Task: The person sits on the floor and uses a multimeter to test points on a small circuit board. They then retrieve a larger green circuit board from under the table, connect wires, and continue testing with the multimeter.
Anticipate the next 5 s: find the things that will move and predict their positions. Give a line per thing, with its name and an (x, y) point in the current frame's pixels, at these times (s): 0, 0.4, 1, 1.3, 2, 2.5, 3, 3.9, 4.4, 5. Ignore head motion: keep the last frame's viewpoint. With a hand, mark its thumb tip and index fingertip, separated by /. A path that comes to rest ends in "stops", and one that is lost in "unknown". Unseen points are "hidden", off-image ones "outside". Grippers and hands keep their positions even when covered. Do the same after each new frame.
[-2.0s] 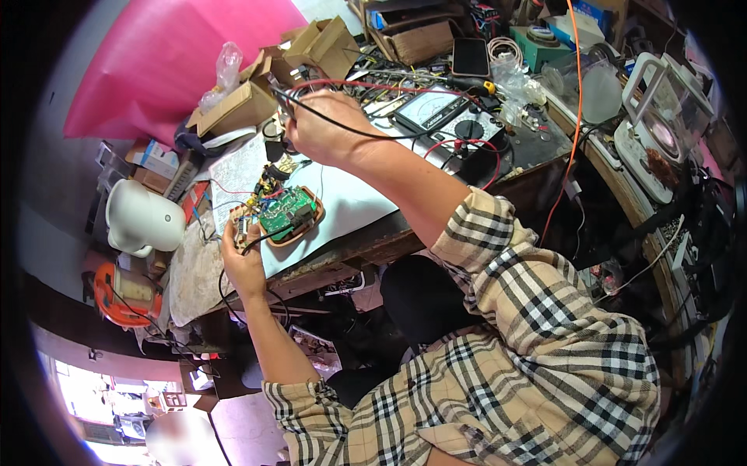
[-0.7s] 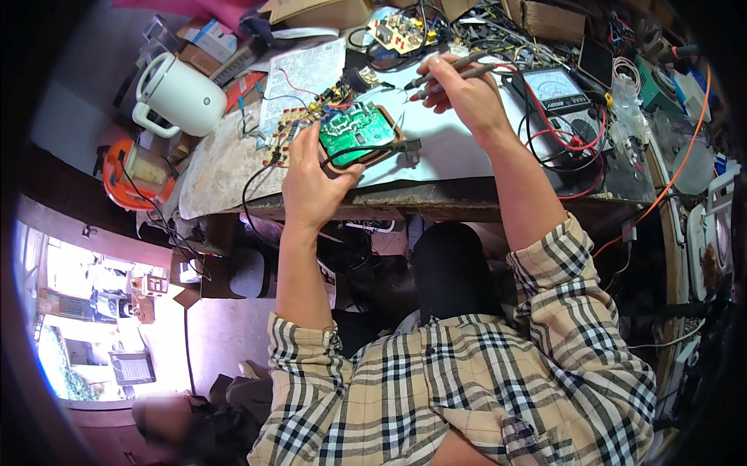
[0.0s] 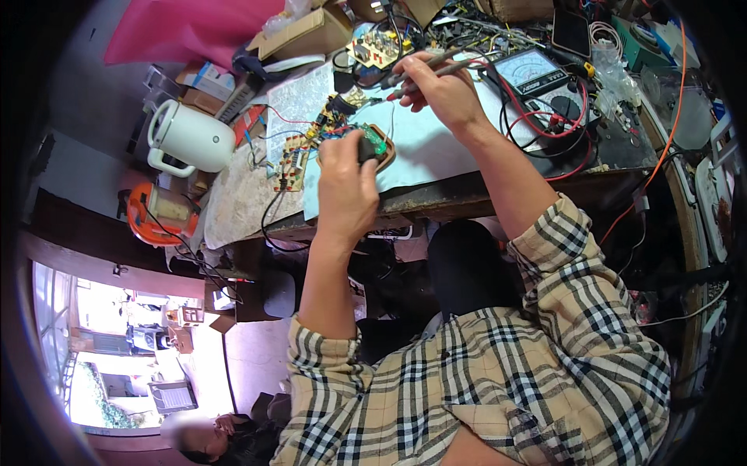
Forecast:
red and black multimeter probes: (427, 72) (432, 142) (408, 176) (401, 179) (400, 181) (429, 223) (401, 241) (401, 239) (412, 192) (422, 171)
black power plug with cord: (365, 148) (309, 190) (332, 205) (337, 199) (335, 201) (313, 199) (320, 200) (325, 202) (323, 206) (315, 203)
left hand: (370, 165)/(359, 139) (321, 201)/(299, 173) (348, 213)/(316, 192) (342, 213)/(311, 192) (344, 212)/(313, 192) (330, 207)/(302, 186) (330, 209)/(310, 185) (333, 211)/(319, 186) (337, 213)/(317, 185) (329, 209)/(309, 185)
right hand: (406, 60)/(396, 75) (428, 122)/(401, 131) (417, 155)/(388, 165) (407, 158)/(379, 167) (406, 161)/(380, 169) (397, 218)/(385, 203) (381, 240)/(364, 226) (381, 239)/(366, 224) (411, 179)/(387, 179) (420, 152)/(397, 161)

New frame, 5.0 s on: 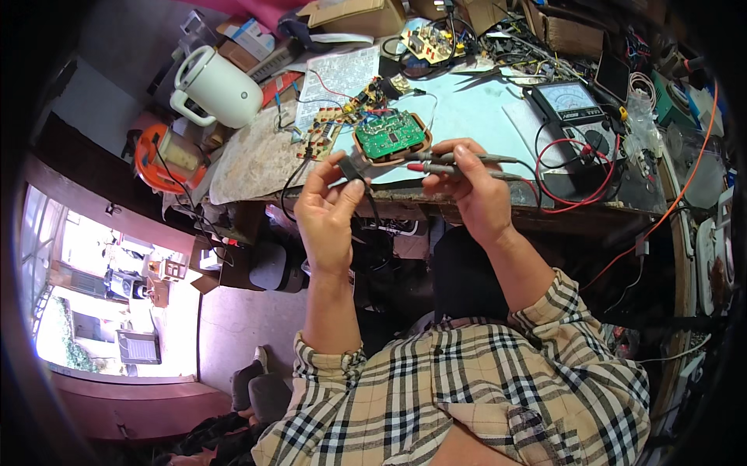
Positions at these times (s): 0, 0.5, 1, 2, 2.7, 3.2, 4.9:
red and black multimeter probes: (460, 165) (445, 72) (468, 88) (461, 94) (479, 125) (472, 139) (459, 171)
black power plug with cord: (350, 169) (323, 118) hidden hidden (347, 125) stops
left hand: (359, 180)/(343, 152) (333, 116)/(320, 113) (401, 161)/(366, 118) (392, 157)/(363, 126) (402, 173)/(371, 126) stops
right hand: (462, 146)/(437, 150) (421, 69)/(415, 83) (455, 73)/(444, 85) (440, 86)/(432, 98) (470, 105)/(448, 112) (453, 125)/(440, 124) (437, 153)/(432, 149)

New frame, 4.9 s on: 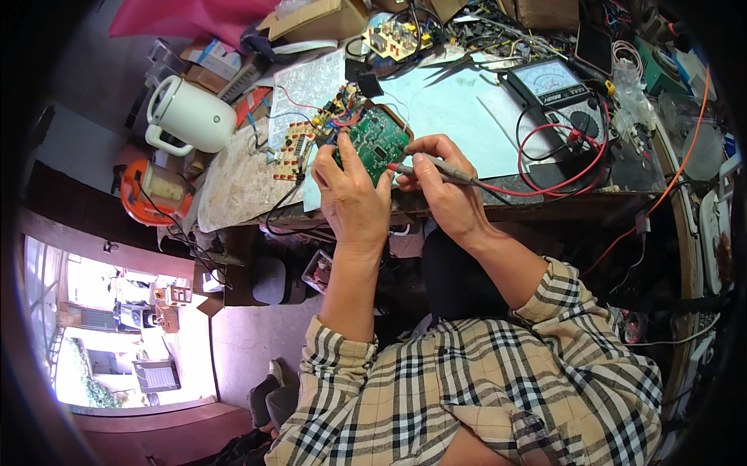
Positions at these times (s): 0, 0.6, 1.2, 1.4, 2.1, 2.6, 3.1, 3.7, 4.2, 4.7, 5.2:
red and black multimeter probes: (441, 172) (438, 172) (440, 171) (440, 171) (439, 170) (440, 170) (454, 151) (449, 131) (438, 132) (439, 133) (427, 146)
left hand: (384, 174)/(342, 135) (383, 174)/(341, 136) (383, 174)/(342, 136) (383, 174)/(341, 136) (379, 182)/(325, 143) (379, 181)/(329, 146) stops
right hand: (416, 157)/(411, 153) (415, 159)/(410, 154) (417, 157)/(411, 152) (416, 158)/(411, 153) (417, 157)/(410, 152) (418, 156)/(411, 151) (434, 136)/(424, 135) (423, 117)/(416, 116) (415, 120)/(406, 113) (417, 119)/(407, 116) (399, 138)/(390, 130)

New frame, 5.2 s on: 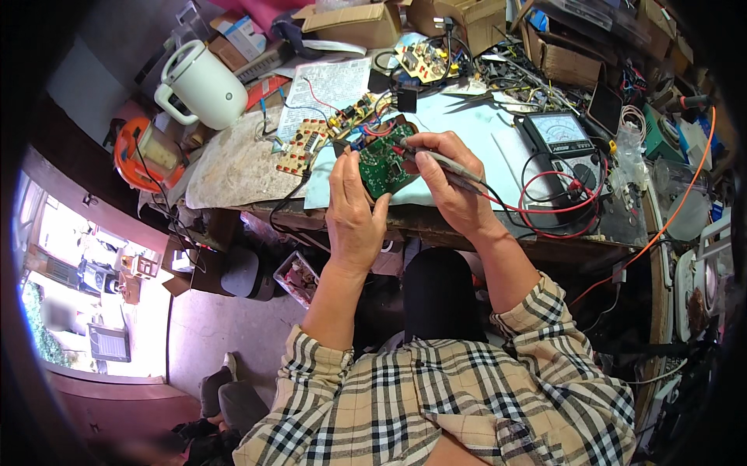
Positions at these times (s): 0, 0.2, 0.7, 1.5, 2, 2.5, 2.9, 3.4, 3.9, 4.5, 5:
red and black multimeter probes: (444, 168) (444, 168) (452, 167) (486, 159) (489, 162) (490, 162) (494, 162) (493, 159) (498, 158) (474, 164) (468, 164)
green circuit board in brown housing: (385, 161) (386, 161) (383, 162) (422, 177) stops
black power plug with cord: (341, 147) (341, 147) (341, 147) (341, 147) (341, 147) (345, 164) (299, 122) (374, 121) hidden hidden hidden
small black wired module: (407, 100) (407, 100) (407, 100) (407, 100) (407, 100) (407, 100) (407, 100) (407, 100) (406, 111) (373, 113) (371, 116)
left hand: (384, 197)/(354, 150) (386, 196)/(356, 152) (389, 197)/(356, 151) (441, 205)/(398, 172) (386, 189)/(364, 175) (359, 182)/(340, 158) (322, 143)/(300, 125) (380, 130)/(371, 114) (408, 122)/(404, 107) (360, 113)/(368, 114) (359, 118)/(370, 118)
right hand: (420, 155)/(412, 146) (421, 156)/(413, 146) (433, 152)/(426, 144) (481, 142)/(473, 128) (480, 144)/(472, 132) (480, 142)/(473, 133) (484, 142)/(477, 133) (485, 140)/(478, 131) (489, 139)/(481, 131) (461, 144)/(454, 137) (455, 147)/(449, 138)

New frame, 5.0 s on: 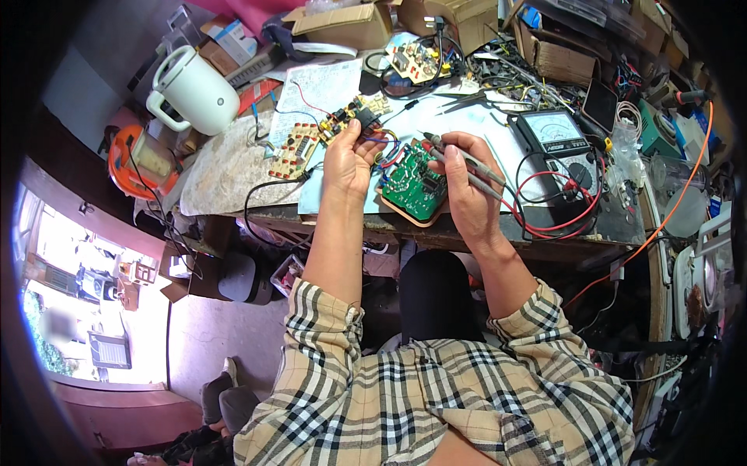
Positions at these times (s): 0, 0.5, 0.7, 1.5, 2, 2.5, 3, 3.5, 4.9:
red and black multimeter probes: (463, 165) (467, 165) (468, 165) (494, 155) (496, 156) (498, 154) (497, 156) (494, 156) (489, 161)
green circuit board in brown housing: (414, 183) (414, 183) (414, 183) (414, 183) (433, 178) (426, 174) (396, 159) (376, 156) (411, 170)
small black wired module: (365, 119) (368, 121) (369, 125) (401, 100) stops
left hand: (353, 120)/(364, 120) (353, 120)/(365, 120) (352, 122)/(364, 120) (388, 153)/(366, 137) (437, 204)/(396, 164) (421, 190)/(388, 173) (359, 160)/(381, 165) (332, 159)/(365, 155) (402, 198)/(388, 148)

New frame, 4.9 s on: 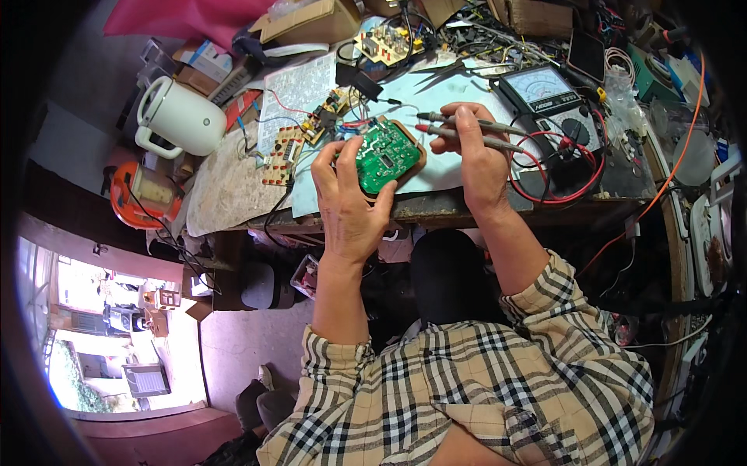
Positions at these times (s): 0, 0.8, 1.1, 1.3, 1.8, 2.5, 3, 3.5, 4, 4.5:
red and black multimeter probes: (469, 132) (461, 161) (459, 161) (458, 162) (457, 165) (466, 162) (464, 155) (459, 162) stops
small black wired module: (366, 85) (366, 85) (366, 85) (366, 85) (366, 85) (366, 85) (366, 85) (354, 104) (348, 110) (339, 117)
right hand: (461, 108)/(443, 115) (444, 143)/(432, 142) (440, 144)/(430, 142) (438, 146)/(428, 143) (435, 150)/(423, 145) (451, 145)/(440, 135) (454, 143)/(443, 132) (447, 146)/(437, 136) stops

